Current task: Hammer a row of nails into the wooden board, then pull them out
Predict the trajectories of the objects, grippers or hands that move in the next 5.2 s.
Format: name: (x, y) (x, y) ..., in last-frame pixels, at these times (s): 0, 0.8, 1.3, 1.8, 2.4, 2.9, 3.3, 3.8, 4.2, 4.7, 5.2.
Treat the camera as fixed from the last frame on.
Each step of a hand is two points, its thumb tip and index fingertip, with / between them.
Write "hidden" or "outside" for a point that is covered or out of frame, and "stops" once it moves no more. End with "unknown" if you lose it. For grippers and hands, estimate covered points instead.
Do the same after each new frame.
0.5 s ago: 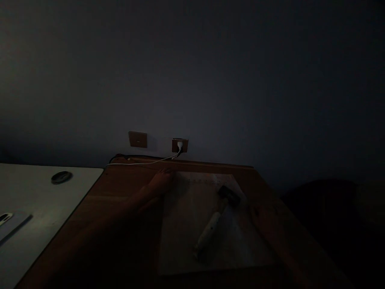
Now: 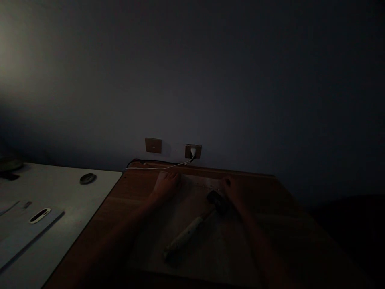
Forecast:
left hand: (182, 180)/(181, 178) (178, 175)/(181, 174) (170, 183)/(174, 184) (175, 175)/(175, 176) (176, 183)/(177, 180) (176, 183)/(181, 184) (181, 187)/(182, 188) (182, 185)/(186, 183) stops
right hand: (223, 181)/(222, 181) (214, 180)/(215, 178) (216, 186)/(216, 186) (212, 182)/(210, 183) (209, 185)/(208, 186) (204, 182)/(203, 183) (193, 192)/(189, 192) (202, 182)/(201, 184) (202, 182)/(198, 183) (199, 184)/(194, 184) (198, 184)/(193, 183)

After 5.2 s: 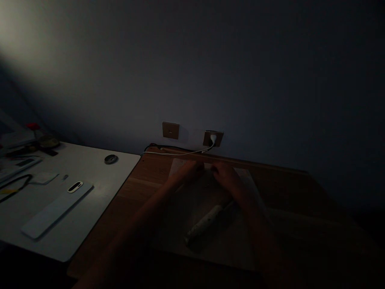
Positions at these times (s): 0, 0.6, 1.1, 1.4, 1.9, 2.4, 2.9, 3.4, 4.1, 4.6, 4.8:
square wooden board: (205, 210) (205, 210) (205, 210) (205, 210) (205, 210) (207, 213) (175, 211) (153, 207) stops
hammer with white handle: (216, 210) (216, 210) (216, 210) (216, 210) (216, 210) (215, 210) (183, 212) (151, 202) (149, 201) (146, 199) (149, 200)
left hand: (200, 171)/(202, 171) (201, 170)/(207, 169) (203, 169)/(206, 171) (200, 174)/(205, 176) (184, 179)/(187, 175) (166, 213)/(166, 198) (131, 200)/(130, 199) (108, 191)/(108, 189) (114, 189)/(115, 185) (118, 189)/(116, 179) (116, 189)/(117, 180)
right hand: (216, 172)/(210, 171) (222, 170)/(218, 167) (220, 175)/(215, 175) (219, 179)/(212, 174) (252, 183)/(250, 177) (267, 215)/(264, 212) (243, 220)/(237, 219) (203, 212)/(202, 212) (200, 213)/(200, 212) (198, 211)/(197, 211) (201, 211)/(200, 211)

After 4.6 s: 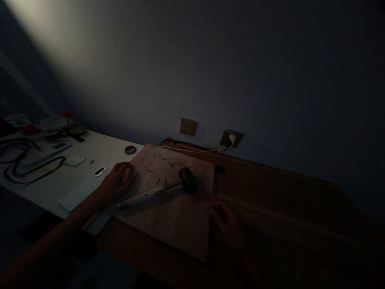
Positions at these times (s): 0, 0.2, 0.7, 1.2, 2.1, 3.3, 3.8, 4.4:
square wooden board: (165, 194) (166, 196) (221, 221) stops
hammer with white handle: (160, 189) (163, 191) (225, 225) (229, 226) (275, 221) (275, 227) stops
left hand: (134, 177)/(133, 168) (133, 176)/(133, 169) (169, 205)/(174, 205) (196, 201)/(205, 191) (211, 183)/(214, 181) (209, 191)/(215, 184) (221, 202)/(228, 201) (219, 185)/(225, 186)
right hand: (209, 207)/(207, 207) (213, 207)/(211, 207) (287, 233)/(284, 233) (242, 224)/(238, 214) (260, 201)/(269, 199) (261, 204)/(261, 198) stops

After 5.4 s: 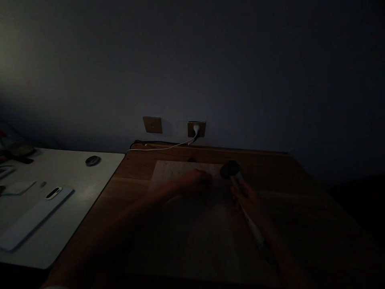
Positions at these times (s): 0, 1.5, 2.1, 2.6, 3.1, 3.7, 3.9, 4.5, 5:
hammer with white handle: (244, 204) (248, 205) (249, 204) (250, 204) (255, 207) (252, 207) (251, 207) stops
left hand: (207, 186)/(211, 187) (222, 176)/(223, 178) (224, 177)/(228, 179) (223, 177)/(227, 177) (223, 178)/(229, 168) stops
right hand: (230, 186)/(232, 181) (235, 185)/(237, 183) (235, 183)/(237, 181) (237, 184)/(240, 190) (241, 188)/(244, 192) (237, 189)/(240, 194) (237, 189)/(238, 192) (236, 188)/(237, 194) (237, 189)/(235, 190)

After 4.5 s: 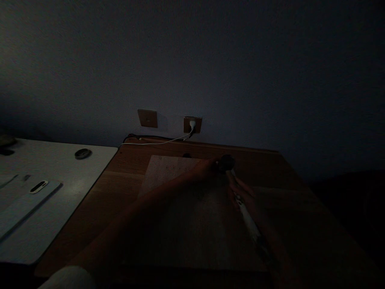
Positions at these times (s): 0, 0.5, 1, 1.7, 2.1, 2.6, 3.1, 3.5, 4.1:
square wooden board: (191, 209) (191, 209) (191, 209) (191, 209) (191, 209) (191, 209) (191, 209) (191, 209) (191, 198)
hammer with white handle: (240, 202) (240, 202) (242, 202) (240, 202) (240, 202) (239, 202) (238, 199) (237, 184) (231, 184)
left hand: (219, 174)/(221, 163) (218, 173)/(221, 163) (209, 178)/(211, 174) (197, 187)/(199, 186) (204, 168)/(209, 170) (206, 170)/(210, 174) (206, 172)/(212, 162) (208, 171)/(214, 161) (207, 166)/(214, 157)
right hand: (228, 182)/(229, 188) (229, 183)/(227, 184) (230, 182)/(230, 187) (229, 182)/(228, 186) (229, 182)/(230, 187) (229, 182)/(227, 181) (229, 178)/(227, 182) (225, 166)/(225, 171) (221, 166)/(221, 171)

